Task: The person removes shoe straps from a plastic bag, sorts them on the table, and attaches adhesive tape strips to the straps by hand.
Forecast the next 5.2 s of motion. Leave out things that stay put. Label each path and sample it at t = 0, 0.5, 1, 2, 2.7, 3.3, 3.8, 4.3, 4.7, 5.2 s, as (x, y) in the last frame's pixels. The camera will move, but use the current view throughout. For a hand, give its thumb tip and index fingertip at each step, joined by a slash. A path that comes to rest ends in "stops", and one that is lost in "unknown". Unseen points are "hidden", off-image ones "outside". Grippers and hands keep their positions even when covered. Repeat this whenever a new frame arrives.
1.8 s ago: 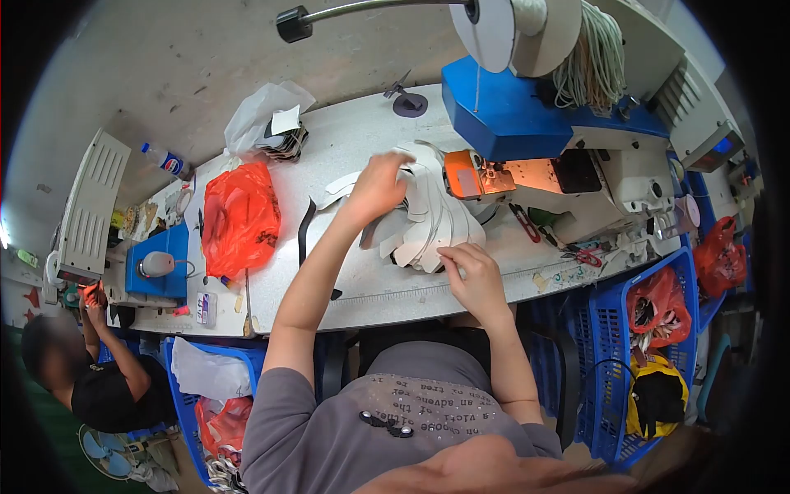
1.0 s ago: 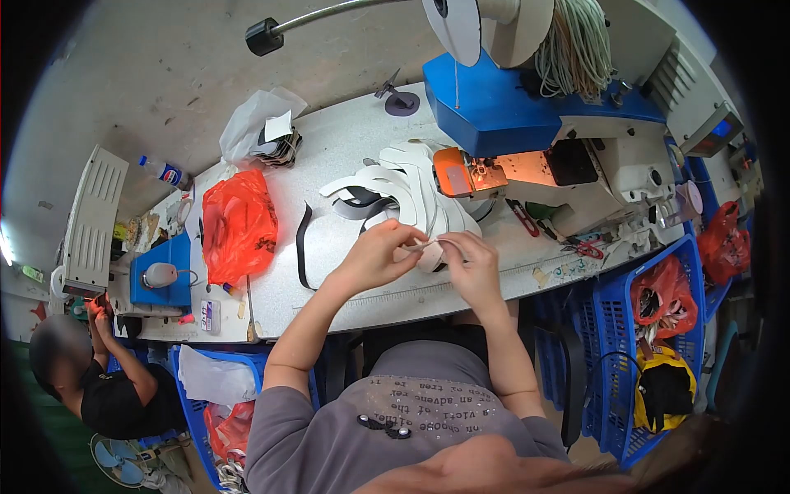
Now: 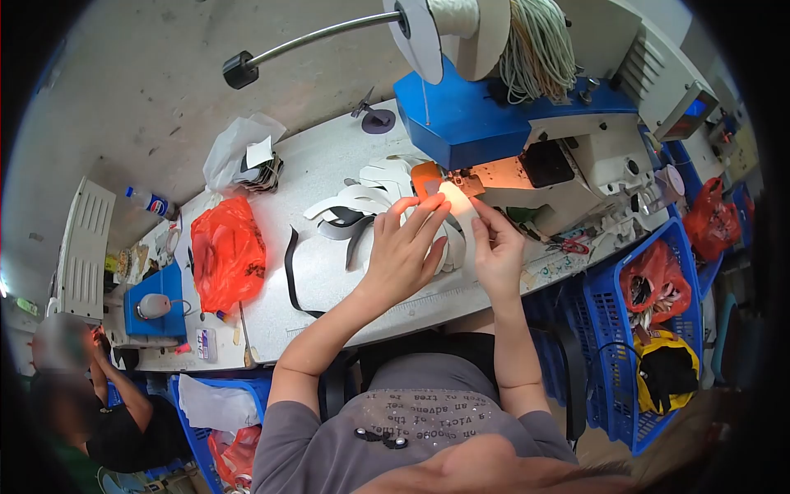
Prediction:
white shoe strap: (464, 215) (457, 203) (454, 203) (458, 218) (463, 204) (461, 188) (460, 193) (456, 189) (411, 159) (395, 170)
left hand: (435, 241)/(445, 208) (433, 228)/(447, 198) (428, 225)/(447, 192) (442, 221)/(443, 188) (443, 214)/(444, 187) (445, 208)/(444, 187) (447, 209)/(443, 189) (441, 209)/(444, 189) (433, 198)/(438, 183) (382, 201)/(371, 204)
right hand: (473, 220)/(472, 200) (464, 200)/(462, 190) (461, 198)/(459, 180) (456, 225)/(467, 186) (467, 213)/(464, 186) (474, 191)/(466, 179) (471, 192)/(467, 176) (464, 195)/(462, 178) (462, 199)/(463, 178) (450, 233)/(444, 223)

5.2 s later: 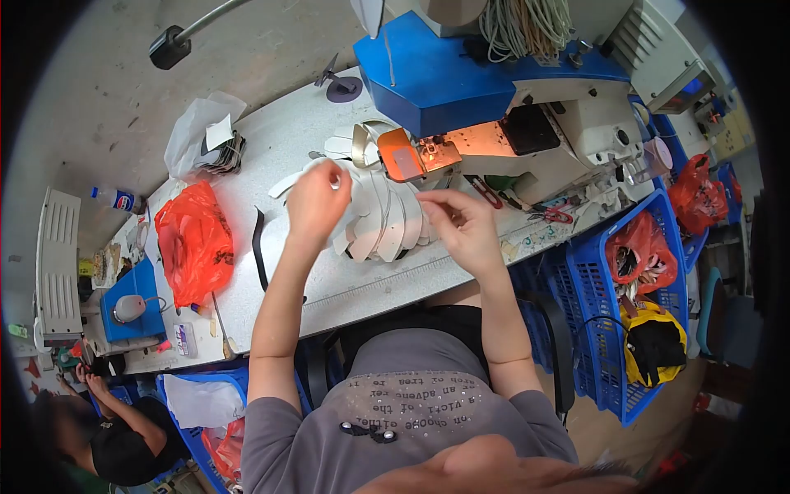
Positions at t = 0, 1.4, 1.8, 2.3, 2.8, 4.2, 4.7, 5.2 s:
white shoe strap: (349, 183) (442, 193) (434, 174) (430, 182) (431, 182) (439, 161) (438, 163) (429, 162)
left hand: (348, 174)/(337, 178) (417, 216)/(423, 176) (418, 199)/(423, 162) (410, 190)/(423, 155) (409, 187)/(415, 158) (417, 177)/(414, 156) (416, 177)/(413, 158) (414, 179)/(409, 166)
right hand: (424, 206)/(417, 195) (450, 199)/(445, 169) (440, 168)/(437, 153) (438, 165)/(433, 149) (432, 169)/(433, 147) (449, 167)/(444, 149) (449, 158)/(446, 146) (439, 166)/(439, 151)

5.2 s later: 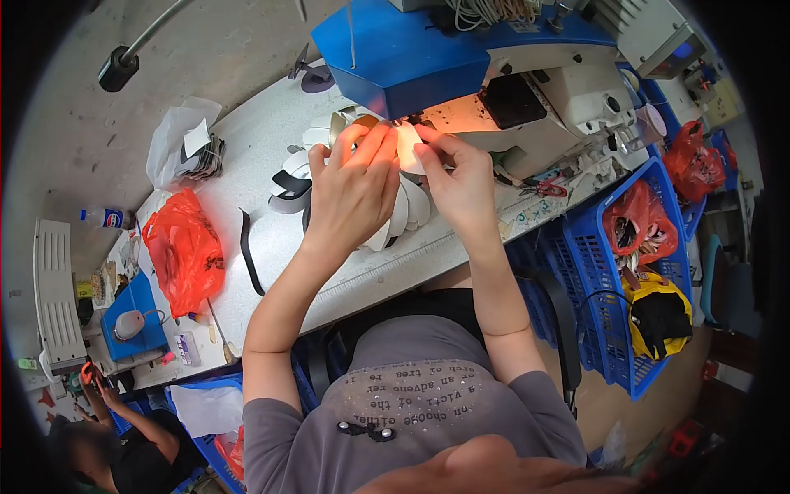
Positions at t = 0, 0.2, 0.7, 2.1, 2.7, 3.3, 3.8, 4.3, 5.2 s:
white shoe strap: (406, 144) (404, 139) (352, 117) (337, 124) (337, 124) (337, 124) hidden hidden hidden
white shoe strap: hidden hidden hidden (428, 177) (414, 159) (410, 156) (410, 156) (416, 153) (412, 143)
left hand: (392, 164)/(385, 151) (391, 163)/(387, 147) (371, 138)/(372, 123) (396, 219)/(398, 193) (389, 176)/(397, 146) (386, 168)/(390, 142) (387, 168)/(389, 150) (391, 163)/(391, 143) (390, 163)/(390, 142)
right hand: (417, 148)/(417, 132) (416, 148)/(416, 132) (416, 149)/(414, 135) (428, 184)/(422, 155) (415, 153)/(412, 135) (407, 157)/(411, 128) (409, 170)/(413, 132) (423, 158)/(425, 125) (424, 140)/(420, 127)

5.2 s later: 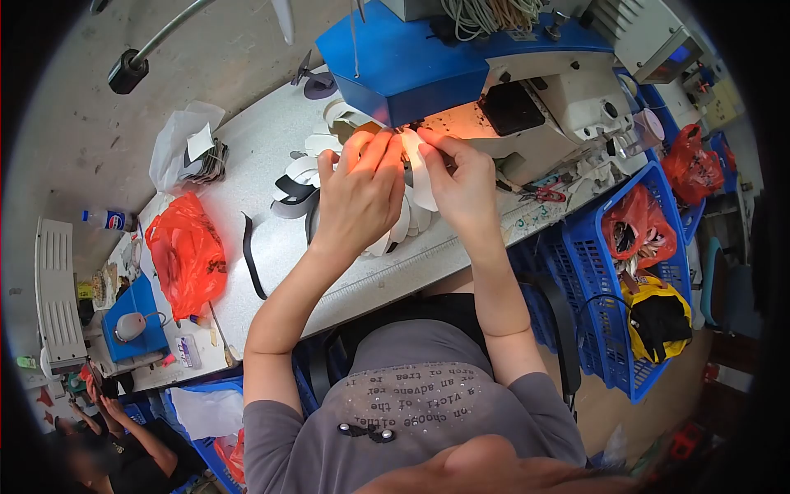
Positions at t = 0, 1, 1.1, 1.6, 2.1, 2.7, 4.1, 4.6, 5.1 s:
white shoe strap: (413, 149) (349, 120) (353, 117) (331, 137) (331, 137) (331, 137) (331, 137) hidden hidden
white shoe strap: hidden hidden hidden (354, 198) (400, 231) (417, 167) (412, 169) (415, 157) (415, 146)
left hand: (392, 169)/(391, 149) (376, 150)/(378, 130) (368, 143)/(367, 128) (349, 188)/(336, 198) (416, 275)/(412, 270) (397, 195)/(401, 159) (391, 175)/(391, 146) (395, 169)/(394, 147) (397, 167)/(394, 147)
right hand: (425, 147)/(421, 135) (419, 151)/(416, 138) (419, 152)/(415, 139) (395, 214)/(392, 209) (382, 210)/(368, 189) (423, 163)/(420, 146) (410, 183)/(417, 143) (422, 172)/(422, 143) (429, 148)/(423, 133)

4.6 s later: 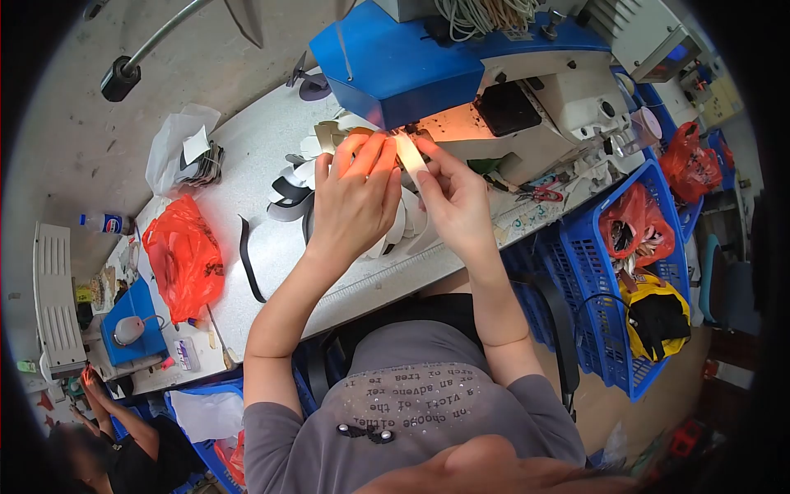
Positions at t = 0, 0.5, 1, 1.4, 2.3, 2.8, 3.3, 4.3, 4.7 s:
white shoe strap: (411, 158) (410, 148) (406, 152) (402, 146) (329, 138) (329, 138) (329, 138) hidden hidden
white shoe strap: hidden hidden hidden hidden hidden (337, 191) (337, 185) (315, 210) (309, 211)
pile of white shoe straps: (343, 204) (343, 204) (343, 204) (343, 204) (343, 204) (343, 204) (349, 215) (337, 225) (324, 229)
left hand: (390, 172)/(389, 149) (392, 169)/(389, 149) (390, 169)/(387, 149) (389, 172)/(386, 154) (347, 182)/(332, 184) (331, 186)/(325, 191) (337, 198)/(334, 198) (328, 245)/(318, 238) (317, 236)/(315, 237)
right hand: (417, 174)/(417, 145) (424, 150)/(419, 135) (414, 152)/(415, 135) (409, 157)/(410, 139) (403, 197)/(397, 188) (385, 212)/(385, 207) (362, 189)/(367, 173) (349, 156)/(351, 140) (348, 207)/(355, 201)

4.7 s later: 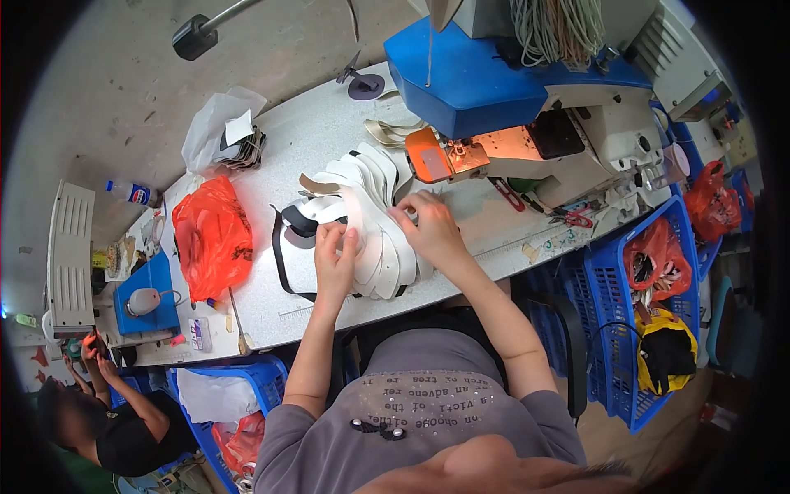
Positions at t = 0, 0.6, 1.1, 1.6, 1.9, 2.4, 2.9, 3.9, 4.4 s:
white shoe strap: (352, 207) (426, 207) (460, 176) (460, 185) (456, 186) (455, 188) (453, 186) (460, 175) (458, 172)
left hand: (357, 233)/(354, 234) (452, 294)/(448, 276) (441, 206)/(452, 173) (434, 194)/(449, 164) (432, 196)/(448, 165) (427, 191)/(445, 165) (424, 188)/(446, 163) (435, 188)/(444, 153) (437, 185)/(443, 155)
right hand: (393, 208)/(400, 203) (440, 222)/(426, 197) (472, 176)/(471, 157) (468, 169)/(462, 153) (464, 169)/(457, 155) (464, 166)/(461, 151) (464, 165)/(460, 149) (454, 180)/(462, 149) (456, 187)/(460, 153)

